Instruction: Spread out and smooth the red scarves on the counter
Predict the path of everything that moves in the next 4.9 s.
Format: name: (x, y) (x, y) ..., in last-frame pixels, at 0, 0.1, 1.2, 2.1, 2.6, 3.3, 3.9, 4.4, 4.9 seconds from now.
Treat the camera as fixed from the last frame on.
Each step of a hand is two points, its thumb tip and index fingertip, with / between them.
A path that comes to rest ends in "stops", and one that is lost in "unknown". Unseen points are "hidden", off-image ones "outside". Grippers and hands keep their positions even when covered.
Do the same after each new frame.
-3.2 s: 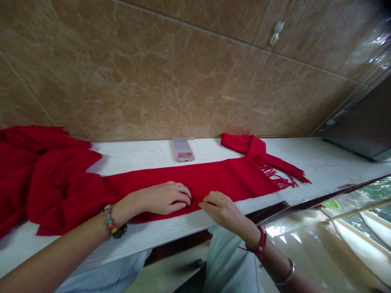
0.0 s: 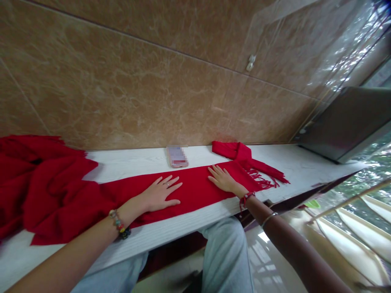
long red fringed scarf: (160, 189) (166, 190) (155, 189) (156, 187) (156, 189) (154, 185) (154, 195) (153, 198) (160, 193)
left hand: (180, 203)/(182, 184) (166, 204)/(171, 187) (149, 207)/(152, 211) (162, 211)/(160, 212) (156, 212)/(160, 211) (164, 206)/(173, 205) (164, 199)/(174, 190) (164, 180)/(168, 176) (174, 173)/(174, 172)
right hand: (211, 179)/(207, 172) (211, 179)/(207, 172) (182, 205)/(176, 203) (182, 206)/(184, 208) (177, 212)/(177, 214) (177, 216)/(175, 216) (178, 216)/(175, 218) (179, 211)/(177, 212) (190, 206)/(188, 211)

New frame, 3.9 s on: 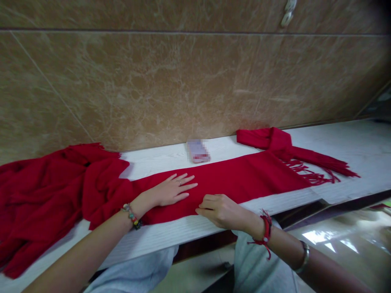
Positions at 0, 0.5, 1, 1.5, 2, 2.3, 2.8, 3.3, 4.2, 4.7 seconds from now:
long red fringed scarf: (177, 191) (177, 194) (182, 189) (217, 168) (243, 164) (240, 172) (234, 179) (225, 170) (206, 175) (208, 183)
left hand: (187, 195)/(197, 186) (185, 176)/(189, 172) (195, 168)/(195, 167) (231, 133)/(232, 129) (264, 136)/(270, 132) (264, 145)/(269, 142) (264, 149)/(271, 145) (270, 183)/(267, 172) (249, 174)/(256, 172) (249, 196)/(255, 191)
right hand: (202, 214)/(199, 215) (203, 208)/(201, 209) (214, 204)/(212, 209) (271, 174)/(266, 181) (319, 164)/(314, 174) (313, 171)/(309, 178) (311, 179)/(302, 182) (310, 178)/(305, 183) (313, 175)/(306, 177) (319, 180)/(306, 180)

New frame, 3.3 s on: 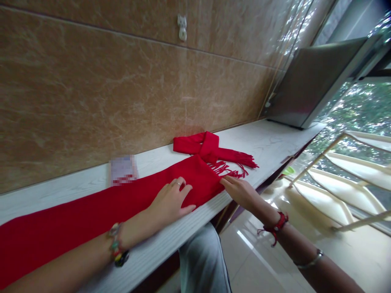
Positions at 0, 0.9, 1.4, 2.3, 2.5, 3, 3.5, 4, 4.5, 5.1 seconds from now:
long red fringed scarf: (147, 198) (117, 214) (125, 222) (87, 242) (76, 251) (59, 262) (48, 262) (54, 260) (56, 269) (47, 274)
left hand: (192, 201)/(191, 187) (164, 202)/(175, 194) (172, 224)/(181, 213) (122, 224)/(121, 204) (68, 231)/(75, 210) outside unknown
right hand: (226, 184)/(224, 189) (228, 180)/(225, 181) (232, 184)/(225, 185) (184, 178)/(181, 169) (147, 185)/(145, 171) (76, 244)/(66, 226) (77, 243)/(73, 229) (78, 242)/(72, 231) (80, 240)/(74, 230) (78, 241)/(71, 232)

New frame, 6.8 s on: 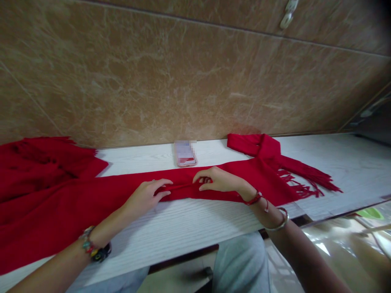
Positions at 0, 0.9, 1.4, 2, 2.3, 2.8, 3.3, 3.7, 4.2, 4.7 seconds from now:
long red fringed scarf: (159, 182) (152, 186) (155, 188) (157, 187) (157, 187) (157, 188) (157, 186) (159, 185) (155, 176) (146, 173)
left hand: (168, 190)/(173, 184) (184, 198)/(187, 193) (195, 203)/(201, 187) (196, 189)/(197, 188) (196, 189)/(197, 188) (197, 191)/(196, 192) (196, 193)/(197, 192) (194, 200)/(199, 188) (178, 189)/(180, 180) (171, 182)/(171, 181)
right hand: (199, 192)/(193, 185) (213, 202)/(206, 191) (221, 194)/(215, 189) (232, 190)/(227, 189) (232, 189)/(230, 192) (221, 196)/(218, 191) (216, 192)/(213, 188) (237, 174)/(238, 163) (215, 162)/(217, 153) (186, 172)/(183, 166)

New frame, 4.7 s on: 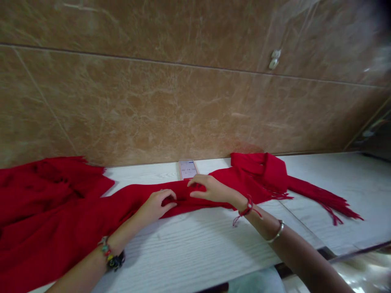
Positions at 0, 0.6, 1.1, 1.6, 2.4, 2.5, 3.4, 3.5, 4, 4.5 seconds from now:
long red fringed scarf: (153, 193) (152, 196) (149, 193) (151, 192) (157, 191) (158, 191) (167, 191) stops
left hand: (177, 203)/(177, 202) (180, 210)/(180, 201) (178, 204)/(177, 201) (174, 196)/(175, 200) (178, 203)/(179, 201) (184, 204)/(185, 196) (204, 206)/(213, 206) (203, 206)/(213, 203) (204, 216)/(211, 203) (208, 200)/(213, 196)
right hand: (192, 192)/(189, 186) (199, 202)/(192, 197) (198, 198)/(192, 194) (201, 197)/(197, 194) (214, 190)/(212, 194) (214, 190)/(212, 195) (218, 209)/(220, 213) (218, 209)/(221, 213) (221, 209)/(224, 213) (222, 211)/(224, 214)

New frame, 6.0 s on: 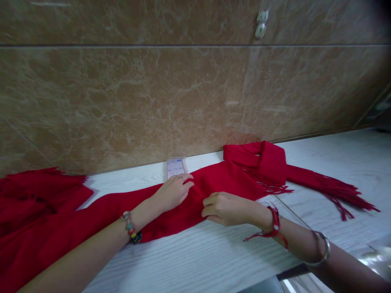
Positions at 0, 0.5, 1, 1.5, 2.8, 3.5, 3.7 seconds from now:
long red fringed scarf: (153, 208) (149, 206) (146, 209) (141, 209) (142, 212) (144, 207) (143, 208)
left hand: (188, 189)/(194, 186) (177, 217)/(190, 205) (177, 226)/(190, 210) (167, 227)/(181, 213) (174, 237)/(185, 220) (179, 219)/(184, 202) (178, 224)/(181, 207)
right hand: (208, 217)/(209, 220) (207, 217)/(208, 222) (202, 219)/(193, 219) (197, 220)/(189, 219) (196, 222)/(193, 222) (197, 222)/(195, 223) (197, 220)/(192, 217)

